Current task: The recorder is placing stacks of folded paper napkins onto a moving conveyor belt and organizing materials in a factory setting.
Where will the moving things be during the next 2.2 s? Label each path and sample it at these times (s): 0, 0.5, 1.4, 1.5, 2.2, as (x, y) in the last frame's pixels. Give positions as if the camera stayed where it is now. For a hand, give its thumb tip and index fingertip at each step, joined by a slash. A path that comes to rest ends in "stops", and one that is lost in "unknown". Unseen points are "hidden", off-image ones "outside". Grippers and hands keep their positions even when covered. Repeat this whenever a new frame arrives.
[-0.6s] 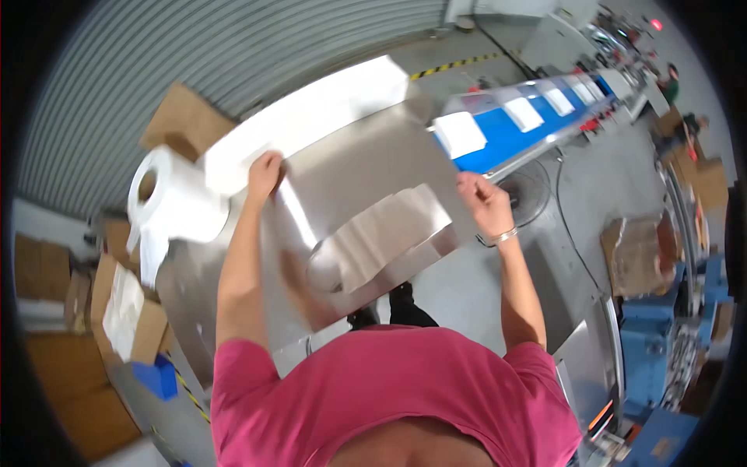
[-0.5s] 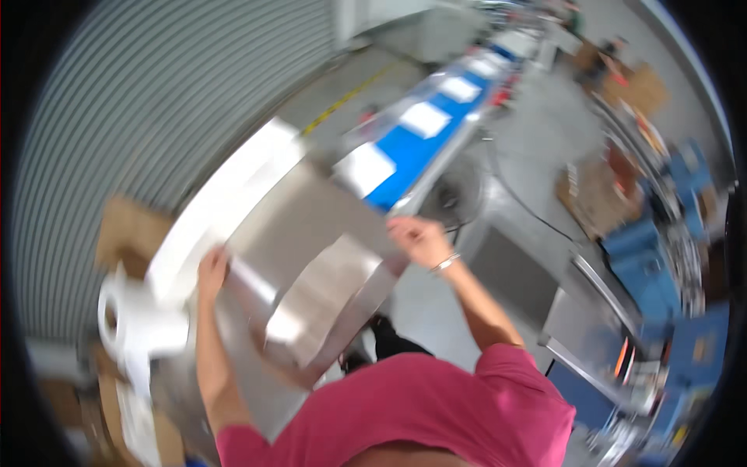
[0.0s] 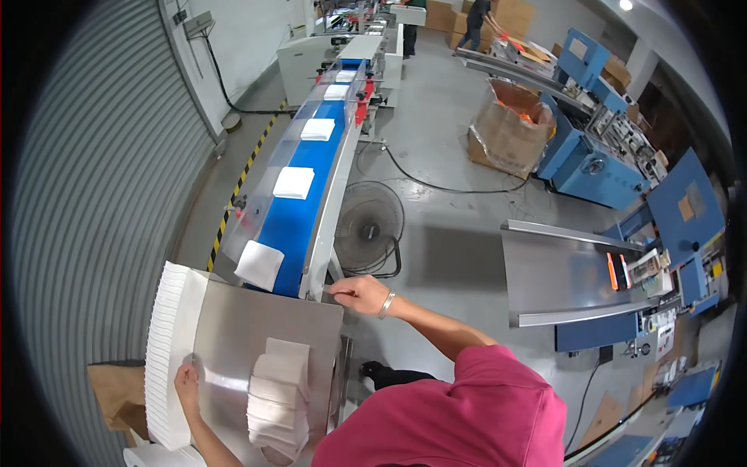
left hand: (192, 371)/(193, 367) (206, 424)/(204, 415) (310, 452)/(308, 451) (309, 452)/(307, 451) (299, 451)/(301, 452)
right hand: (339, 299)/(334, 293) (383, 338)/(378, 330) (496, 294)/(511, 282) (496, 295)/(510, 283) (440, 313)/(443, 299)

